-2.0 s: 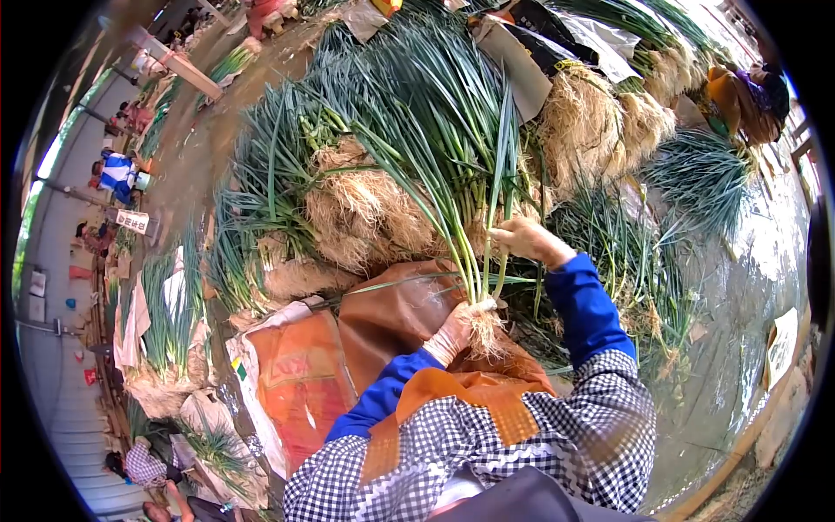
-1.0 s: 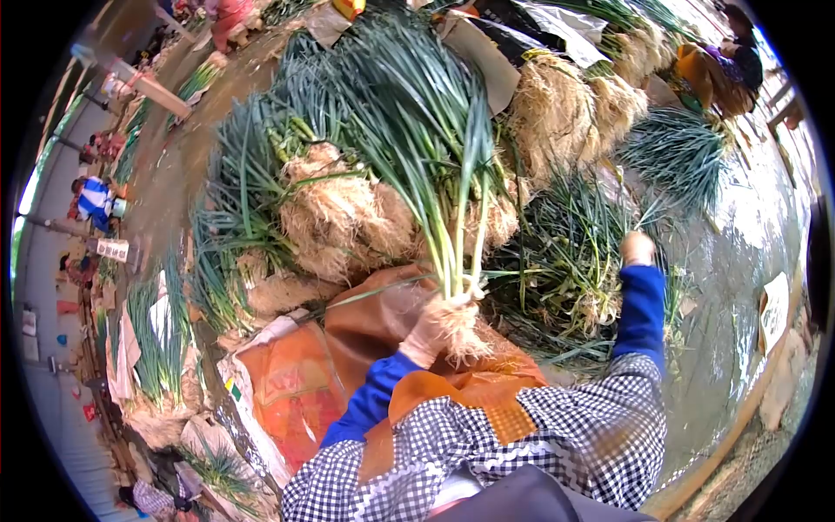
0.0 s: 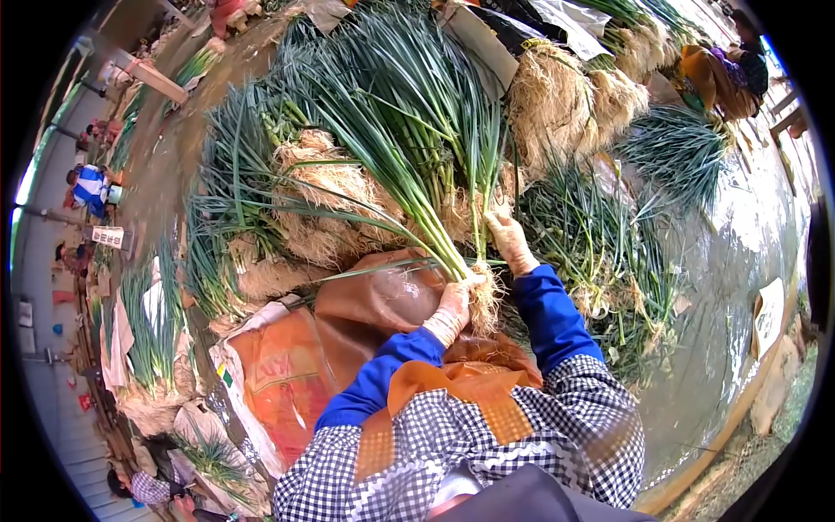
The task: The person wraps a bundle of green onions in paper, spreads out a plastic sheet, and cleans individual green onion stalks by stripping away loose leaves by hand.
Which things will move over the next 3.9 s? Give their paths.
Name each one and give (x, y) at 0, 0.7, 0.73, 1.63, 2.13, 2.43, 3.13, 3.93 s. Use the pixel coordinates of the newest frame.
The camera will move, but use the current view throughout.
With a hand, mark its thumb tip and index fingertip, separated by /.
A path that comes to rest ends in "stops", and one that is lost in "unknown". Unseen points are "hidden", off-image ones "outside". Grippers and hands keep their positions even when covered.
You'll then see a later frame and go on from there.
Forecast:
bunch of green onions: (415, 198) (409, 195) (411, 195) (404, 194) (401, 196) (411, 195) (401, 198) (408, 178)
left hand: (481, 278)/(481, 273) (469, 263)/(470, 259) (472, 265)/(473, 260) (470, 264)/(472, 261) (464, 266)/(466, 263) (460, 273)/(470, 266) (453, 270)/(457, 267) (443, 262)/(457, 247)
right hand: (487, 219)/(483, 224) (493, 251)/(491, 264) (502, 244)/(499, 254) (562, 256)/(570, 262) (471, 328)/(473, 327) (483, 216)/(468, 218) (523, 267)/(525, 280) (480, 185)/(485, 185)

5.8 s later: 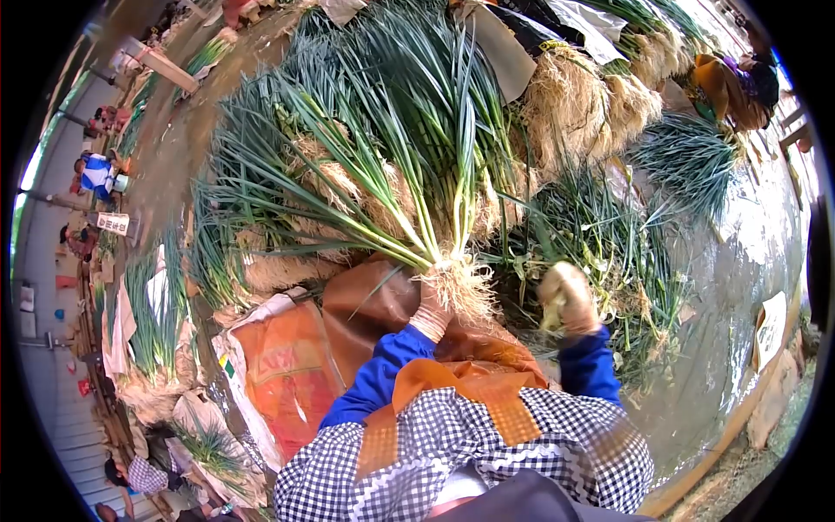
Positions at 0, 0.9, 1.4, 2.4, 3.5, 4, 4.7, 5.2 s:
bunch of green onions: (395, 198) (403, 193) (415, 192) (370, 183) (413, 199) (422, 201) (417, 200) (414, 191)
left hand: (448, 261)/(461, 255) (445, 264)/(463, 255) (469, 264)/(474, 259) (430, 268)/(441, 249) (479, 284)/(480, 278) (472, 282)/(478, 274) (468, 277)/(474, 268) (479, 285)/(476, 279)
right hand: (547, 272)/(547, 281) (553, 248)/(557, 245) (473, 243)/(474, 244) (479, 181)/(488, 180) (469, 221)/(482, 215) (594, 278)/(601, 279) (541, 267)/(535, 275) (461, 181)/(473, 162)

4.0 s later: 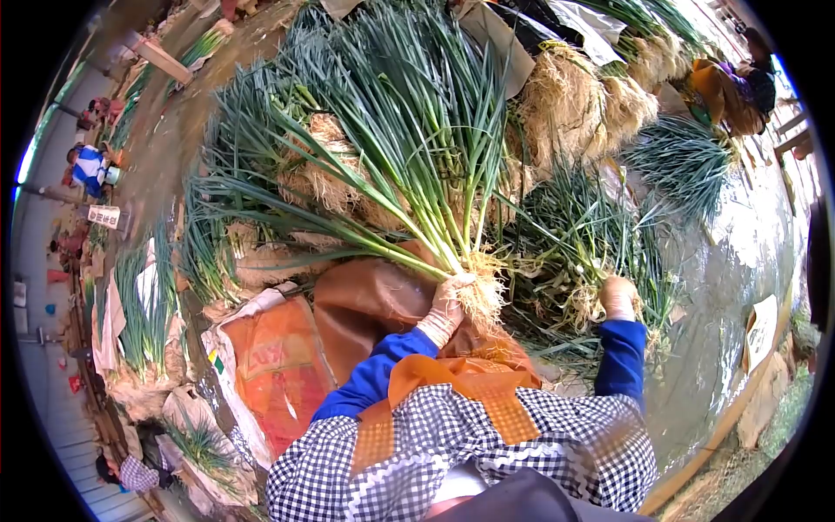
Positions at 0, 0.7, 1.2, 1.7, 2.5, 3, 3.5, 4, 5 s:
bunch of green onions: (417, 196) (412, 195) (410, 186) (409, 193) (401, 195) (400, 194) (407, 199) (404, 194) (408, 190)
left hand: (466, 279)/(472, 271) (463, 273)/(469, 264) (474, 281)/(470, 275) (463, 274)/(466, 268) (459, 285)/(474, 275) (452, 286)/(468, 266) (452, 276)/(462, 260) stops
right hand: (588, 276)/(594, 278) (536, 264)/(531, 272) (457, 177)/(469, 158) (528, 266)/(522, 274) (463, 221)/(470, 226) (456, 212)/(456, 221) (501, 255)/(499, 271) (459, 246)/(470, 241) (505, 232)/(502, 246)

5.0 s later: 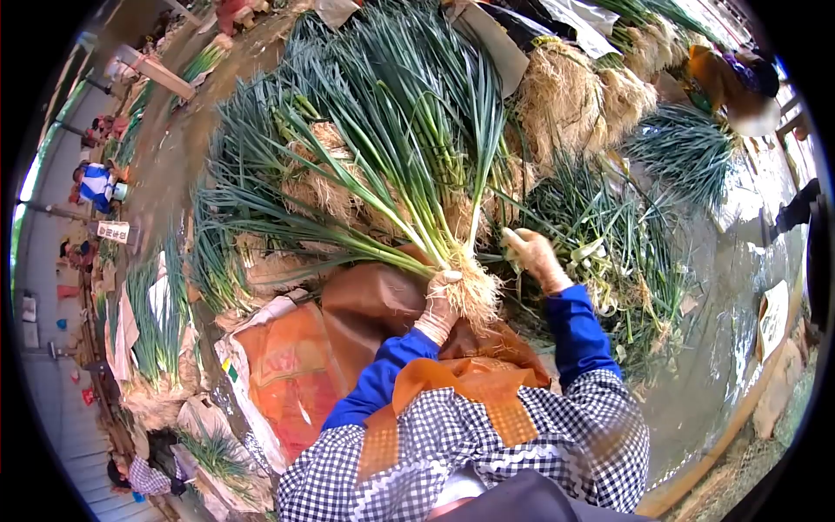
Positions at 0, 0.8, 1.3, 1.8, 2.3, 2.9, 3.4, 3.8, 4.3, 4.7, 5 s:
left hand: (457, 272)/(469, 257) (464, 277)/(476, 265) (465, 275)/(472, 268) (462, 283)/(473, 271) (473, 284)/(483, 278) (471, 280)/(483, 268) (472, 284)/(480, 267) (461, 280)/(473, 266) (464, 284)/(470, 269) (468, 279)/(478, 263) (472, 275)/(475, 261)
right hand: (507, 230)/(505, 244) (508, 236)/(510, 242) (483, 251)/(488, 249) (508, 235)/(505, 246) (480, 221)/(487, 220) (501, 269)/(504, 279) (468, 254)/(469, 243) (565, 272)/(568, 269) (508, 314)/(507, 312) (490, 280)/(476, 273) (458, 270)/(463, 261)

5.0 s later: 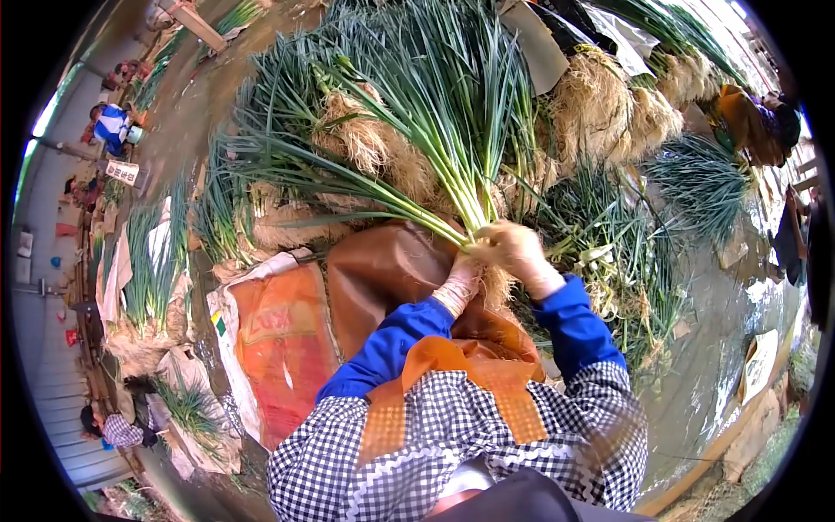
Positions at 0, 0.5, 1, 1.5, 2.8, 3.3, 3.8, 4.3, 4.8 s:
bunch of green onions: (446, 163) (445, 165) (466, 152) (576, 148) (177, 400) (301, 395) (284, 392) stops
small bunch of green onions: hidden hidden hidden hidden hidden hidden hidden (492, 141) (475, 150)
left hand: (485, 256)/(490, 243) (481, 261)/(492, 249) (434, 192)/(463, 183) (466, 165)/(457, 135) (185, 395)/(181, 374) (347, 389)/(352, 383) (301, 362)/(296, 359) (490, 219)/(494, 209) (482, 222)/(484, 222)
right hand: (478, 244)/(483, 236) (538, 253)/(544, 265) (564, 238)/(560, 252) (540, 255)/(537, 248) (532, 162)/(539, 161) (616, 218)/(618, 216) (520, 144)/(526, 148) (492, 175)/(494, 178) (583, 234)/(594, 236)

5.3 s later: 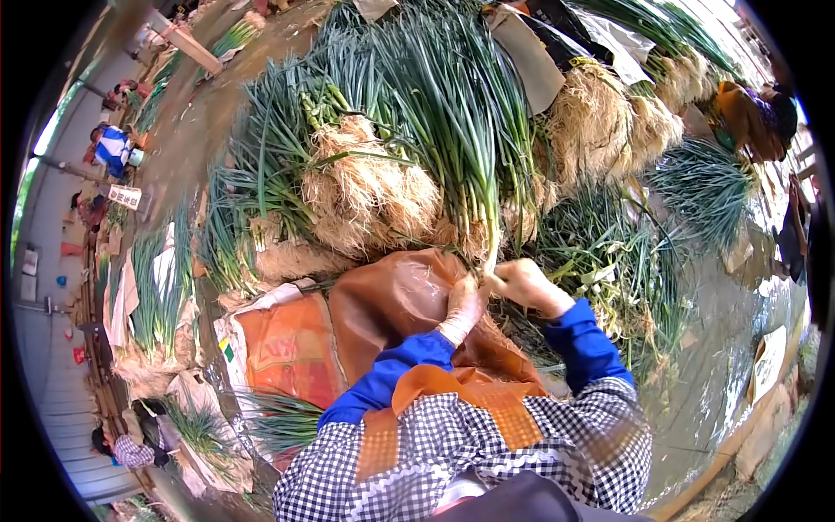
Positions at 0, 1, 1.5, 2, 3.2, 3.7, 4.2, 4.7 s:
small bunch of green onions: (488, 196) (482, 197) (480, 206) (477, 207) (420, 222) (427, 221) (429, 215) (438, 211)
left hand: (485, 281)/(479, 275) (488, 274)/(497, 274) (476, 276)/(484, 266) (464, 267)/(474, 271) (493, 282)/(498, 282) (491, 281)/(489, 274) (477, 274)/(482, 268) (481, 282)/(483, 266)
right hand: (487, 277)/(494, 284) (597, 257)/(594, 265) (493, 226)/(488, 233) (489, 271)/(484, 273) (485, 244)/(492, 247) (472, 213)/(491, 211) (600, 273)/(595, 280) (477, 193)/(466, 203)

